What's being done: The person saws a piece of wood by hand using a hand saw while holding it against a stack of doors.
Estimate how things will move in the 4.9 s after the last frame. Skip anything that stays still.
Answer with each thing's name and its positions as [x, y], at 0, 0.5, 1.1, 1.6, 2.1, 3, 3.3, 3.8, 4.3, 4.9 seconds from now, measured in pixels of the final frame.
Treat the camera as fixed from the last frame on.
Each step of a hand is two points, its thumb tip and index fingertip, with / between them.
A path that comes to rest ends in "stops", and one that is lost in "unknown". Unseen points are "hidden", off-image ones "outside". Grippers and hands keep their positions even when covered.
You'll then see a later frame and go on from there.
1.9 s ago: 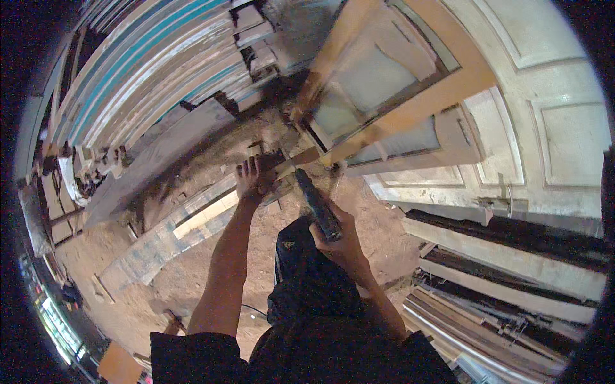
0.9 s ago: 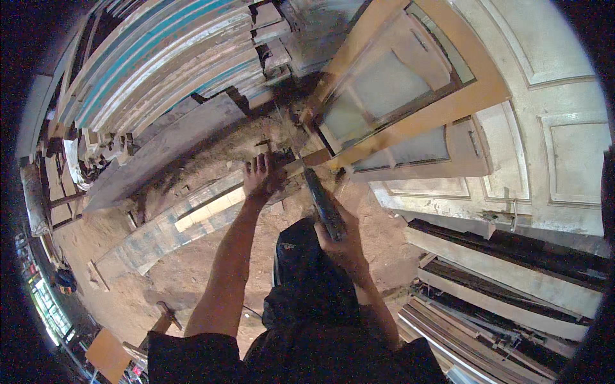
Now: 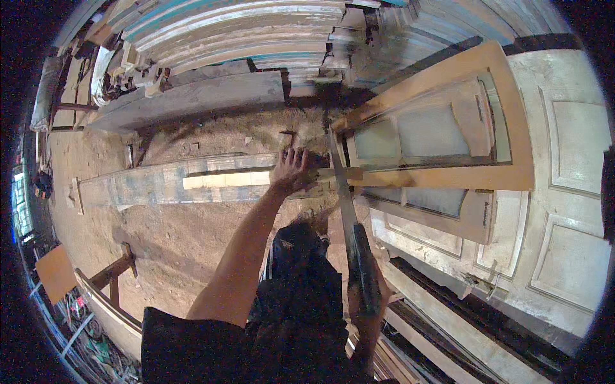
hand saw with black handle: [353, 230] [350, 226] [353, 215] [342, 214] [352, 214] [351, 209] [351, 226] [351, 236] [352, 249] [342, 219]
left hand: [312, 182]/[307, 154] [313, 178]/[305, 151] [316, 172]/[313, 146] [309, 172]/[309, 150] [313, 168]/[313, 147] [316, 168]/[315, 144] [314, 171]/[311, 148] [316, 178]/[307, 154] [311, 183]/[307, 150] [302, 181]/[299, 148]
right hand: [356, 279]/[368, 254] [354, 283]/[368, 257] [356, 251]/[365, 242] [352, 258]/[361, 240] [359, 253]/[367, 242] [355, 247]/[362, 237] [355, 256]/[362, 242] [349, 277]/[360, 264] [345, 295]/[360, 271] [331, 261]/[349, 232]

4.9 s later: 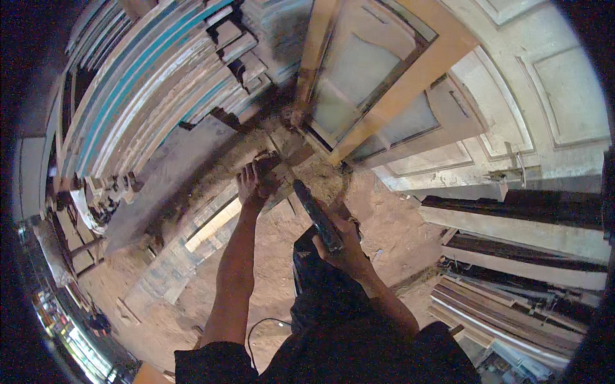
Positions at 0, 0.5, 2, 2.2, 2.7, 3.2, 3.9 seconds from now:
hand saw with black handle: [306, 198] [316, 202] [327, 192] [331, 186] [330, 196] stops
left hand: [278, 186]/[255, 162] [273, 188]/[253, 165] [287, 170]/[273, 154] [289, 165]/[277, 147] [283, 173]/[270, 158] [293, 171]/[270, 151] [289, 170]/[274, 153]
right hand: [321, 240]/[319, 204] [329, 248]/[330, 211] [347, 216]/[350, 192] [348, 211]/[353, 188] [341, 220]/[346, 197] [340, 217]/[345, 195] [340, 223]/[346, 200]

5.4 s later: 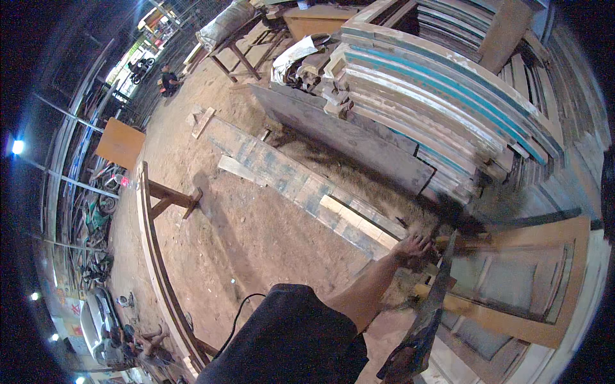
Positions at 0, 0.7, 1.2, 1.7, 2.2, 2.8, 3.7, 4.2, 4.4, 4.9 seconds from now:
left hand: [416, 259]/[430, 241] [422, 264]/[434, 243] [424, 261]/[435, 244] [420, 266]/[430, 244] [417, 268]/[429, 244] [421, 264]/[432, 246] [418, 264]/[429, 244] [425, 262]/[438, 245] [414, 263]/[422, 247] [431, 262]/[443, 244]
right hand: [412, 337]/[418, 328] [414, 333]/[418, 326] [421, 327]/[425, 321] [423, 321]/[424, 316] [427, 317]/[428, 312] [431, 321]/[431, 317] [427, 323]/[427, 320] [429, 327]/[431, 323] [421, 326]/[425, 322] [428, 329]/[434, 324]

